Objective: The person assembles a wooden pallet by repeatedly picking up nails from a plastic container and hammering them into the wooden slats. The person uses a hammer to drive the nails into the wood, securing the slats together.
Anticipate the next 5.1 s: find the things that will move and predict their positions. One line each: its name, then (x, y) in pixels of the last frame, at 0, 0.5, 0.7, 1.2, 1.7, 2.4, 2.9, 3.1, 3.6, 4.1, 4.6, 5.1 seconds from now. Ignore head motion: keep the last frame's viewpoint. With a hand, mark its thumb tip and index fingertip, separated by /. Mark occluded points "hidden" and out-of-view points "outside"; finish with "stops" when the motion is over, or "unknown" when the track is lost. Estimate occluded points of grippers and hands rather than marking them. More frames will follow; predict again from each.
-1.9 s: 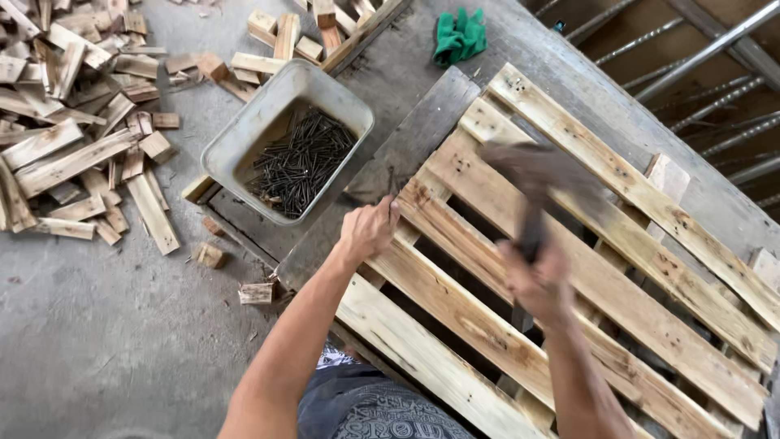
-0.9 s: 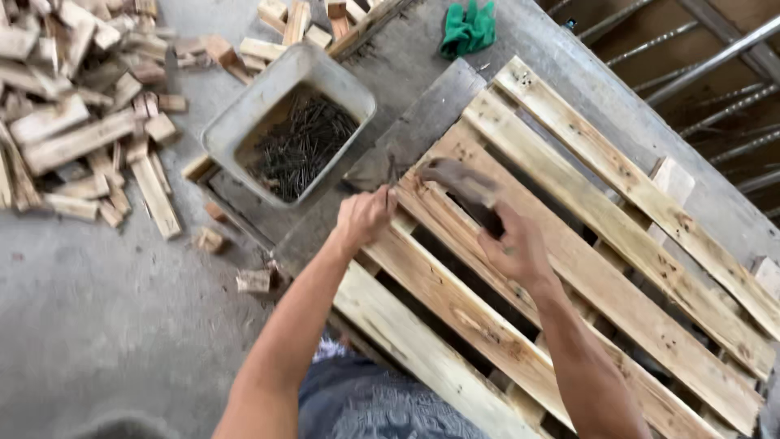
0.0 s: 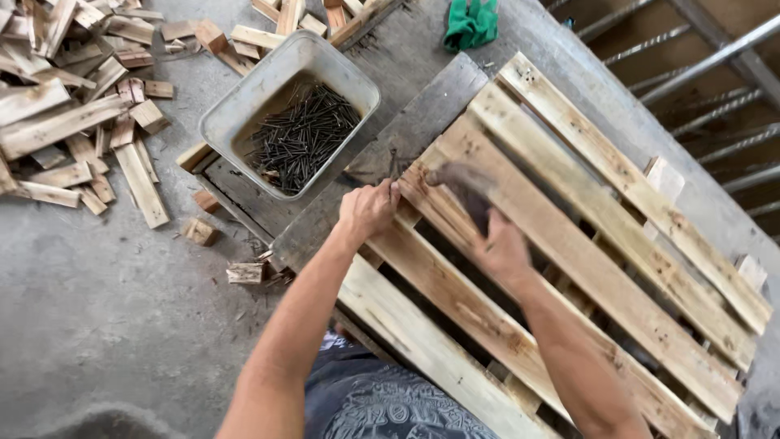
claw hammer: (475, 205) (478, 205) (541, 192) (464, 220) (474, 269) (469, 286) (466, 307) (460, 309) (527, 253) (490, 256) (488, 272) (580, 261)
handful of dark nails: (394, 166) (394, 166) (395, 166) (394, 175) (378, 194) (402, 161) (439, 154) (443, 158) hidden hidden hidden hidden
steel nail: hidden hidden hidden hidden hidden hidden (461, 125) (463, 131) (461, 146) stops
left hand: (396, 184)/(389, 182) (398, 180)/(389, 191) (396, 181)/(385, 193) (397, 186)/(389, 195) (378, 170)/(381, 167) (407, 137)/(410, 143) (455, 156)/(454, 152) (452, 161)/(453, 153) (447, 172)/(454, 163) (436, 135)/(443, 137) (469, 154)/(455, 156) (461, 153)/(444, 157)
right hand: (472, 226)/(483, 212) (487, 217)/(496, 206) (522, 233)/(531, 226) (467, 255)/(480, 241) (459, 296)/(472, 286) (452, 311)/(464, 310) (448, 327)/(456, 325) (443, 327)/(451, 330) (489, 256)/(496, 260) (472, 272)/(479, 281) (464, 284)/(475, 297) (497, 240)/(503, 237)

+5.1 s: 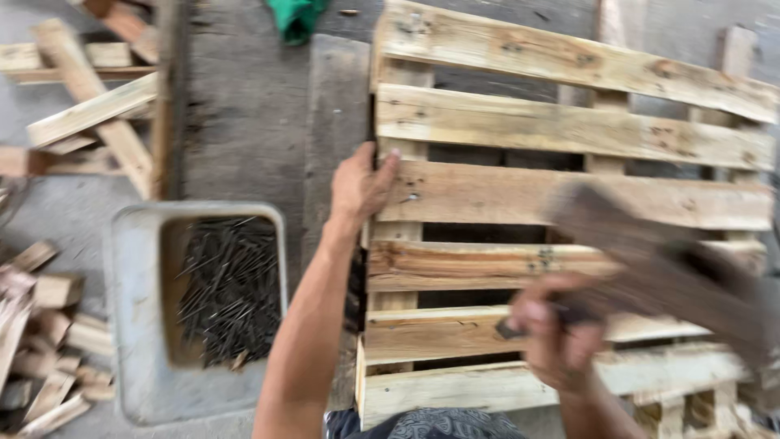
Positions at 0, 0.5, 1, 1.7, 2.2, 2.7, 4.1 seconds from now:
claw hammer: (634, 287) (472, 277) (462, 277) (461, 290) (461, 285) (433, 294) (488, 222)
left hand: (397, 153)/(378, 159) (384, 159)/(364, 140) (385, 166)/(362, 118) (377, 162)/(359, 120) (376, 163)/(359, 123) (369, 161)/(355, 120) (386, 143)/(369, 98)
right hand: (523, 295)/(526, 286) (462, 300)/(474, 277) (456, 300)/(468, 284) (455, 309)/(464, 285) (449, 310)/(456, 298) (440, 320)/(449, 312) (480, 262)/(483, 257)

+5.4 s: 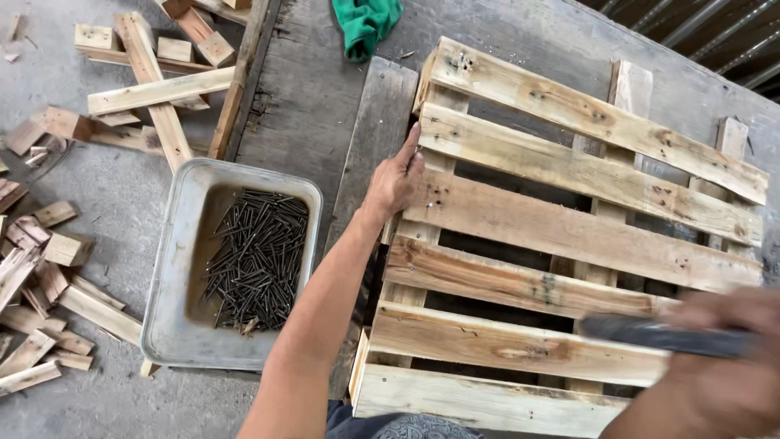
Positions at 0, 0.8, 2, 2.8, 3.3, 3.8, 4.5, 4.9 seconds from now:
claw hammer: (682, 338) (483, 249) (485, 246) (534, 241) (481, 218) (479, 215) (510, 215) (491, 199)
left hand: (423, 155)/(417, 116) (424, 150)/(418, 107) (387, 164)/(392, 163) (428, 175)/(427, 166) (427, 178)/(428, 172) (424, 177)/(429, 169) (409, 168)/(388, 162) (409, 165)/(387, 156)
right hand: (700, 327)/(697, 302) (463, 280)/(474, 279) (464, 272)/(476, 275) (513, 277)/(504, 278) (472, 250)/(475, 244) (469, 241)/(480, 229) (495, 245)/(503, 238) (473, 235)/(481, 232)

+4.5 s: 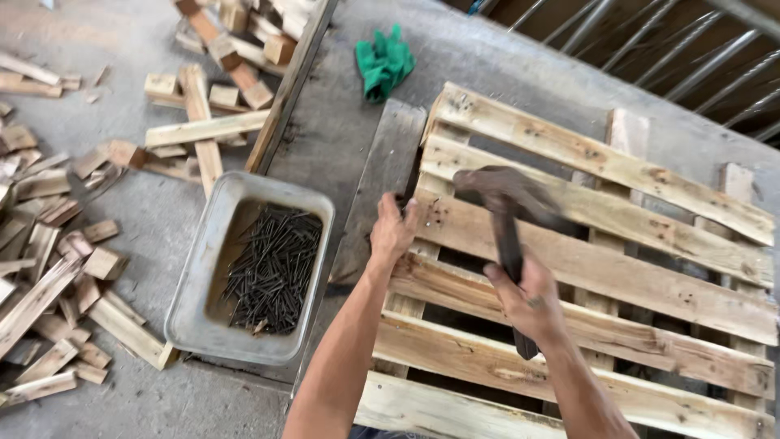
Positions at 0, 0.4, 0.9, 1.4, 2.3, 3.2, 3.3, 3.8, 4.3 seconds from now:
claw hammer: (507, 238) (491, 225) (478, 232) (480, 233) (488, 242) (472, 262) (478, 247) (476, 264) (467, 268)
left hand: (417, 195)/(398, 191) (416, 192)/(397, 185) (416, 192)/(395, 182) (418, 192)/(396, 182) (376, 187)/(375, 191) (391, 227)/(380, 213) (392, 226)/(382, 214) (370, 196)/(372, 196) (438, 138)/(431, 131)
right hand: (492, 266)/(501, 260) (474, 258)/(482, 256) (460, 254)/(470, 258) (465, 259)/(479, 261) (472, 261)/(486, 266) (465, 285)/(472, 272) (466, 286)/(477, 285) (465, 289)/(476, 284) (456, 291)/(467, 296)

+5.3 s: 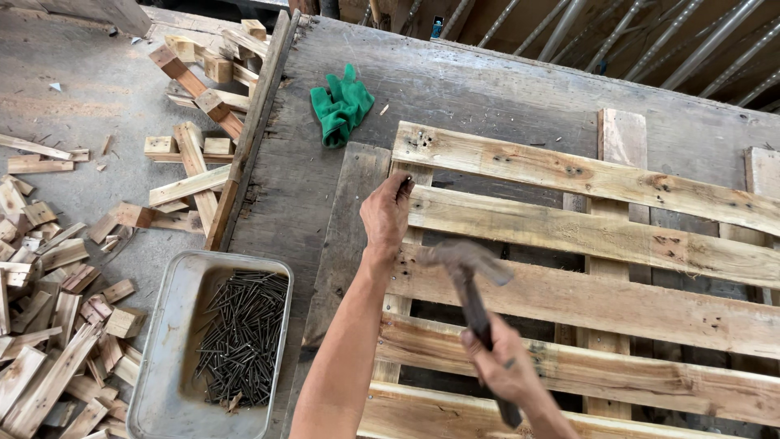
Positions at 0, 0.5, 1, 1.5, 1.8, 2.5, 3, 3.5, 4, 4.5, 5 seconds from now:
claw hammer: (473, 305) (466, 217) (532, 211) (492, 251) (486, 243) (590, 187) (553, 192) (566, 185) (488, 206) (466, 227) (464, 238)
left hand: (410, 183)/(406, 177) (414, 185)/(411, 180) (401, 217)/(383, 194) (389, 214)/(381, 198) (389, 215)/(382, 203) (392, 204)/(387, 194) (392, 205)/(387, 191) (392, 204)/(387, 190) (391, 205)/(386, 190) (378, 200)/(375, 198) (374, 186)/(372, 175)
right hand: (465, 334)/(464, 331) (449, 247)/(459, 247) (506, 257)/(506, 259) (473, 288)/(477, 292) (473, 283)/(476, 280) (537, 252)/(538, 243) (519, 250)/(525, 235) (532, 233)/(540, 237) (469, 237)/(481, 244) (457, 259)/(474, 258) (452, 265)/(469, 270)

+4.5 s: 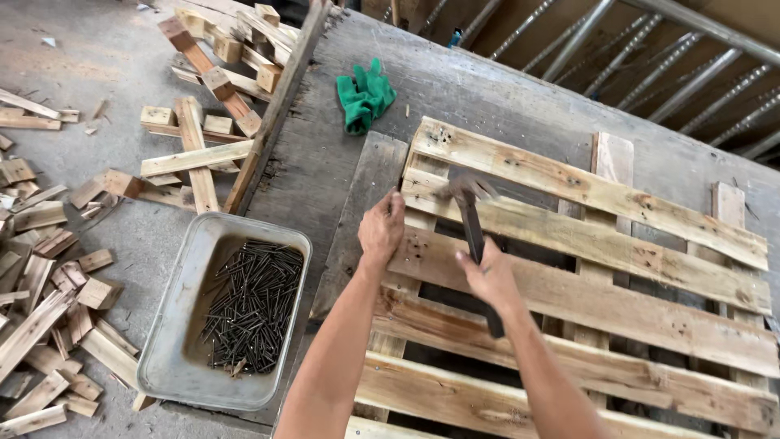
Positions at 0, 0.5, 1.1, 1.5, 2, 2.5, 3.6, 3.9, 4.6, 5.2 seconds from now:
claw hammer: (470, 224) (469, 234) (465, 236) (465, 239) (463, 225) (467, 227) (464, 234) (643, 207) (508, 329) (499, 331)
left hand: (395, 190)/(389, 188) (395, 175)/(394, 165) (424, 186)/(421, 181) (424, 188)/(421, 182) (424, 184)/(410, 166) (422, 244)/(381, 220) (414, 233)/(395, 237) (414, 232)/(393, 235) (294, 259)/(286, 248) (268, 280)/(260, 276)
right hand: (460, 253)/(475, 254) (455, 258)/(470, 264) (452, 259)/(464, 262) (451, 258)/(463, 262) (449, 255)/(458, 256) (462, 252)/(467, 245) (447, 255)/(456, 249) (551, 211)/(548, 232) (488, 349)/(496, 354) (477, 348)/(489, 359)

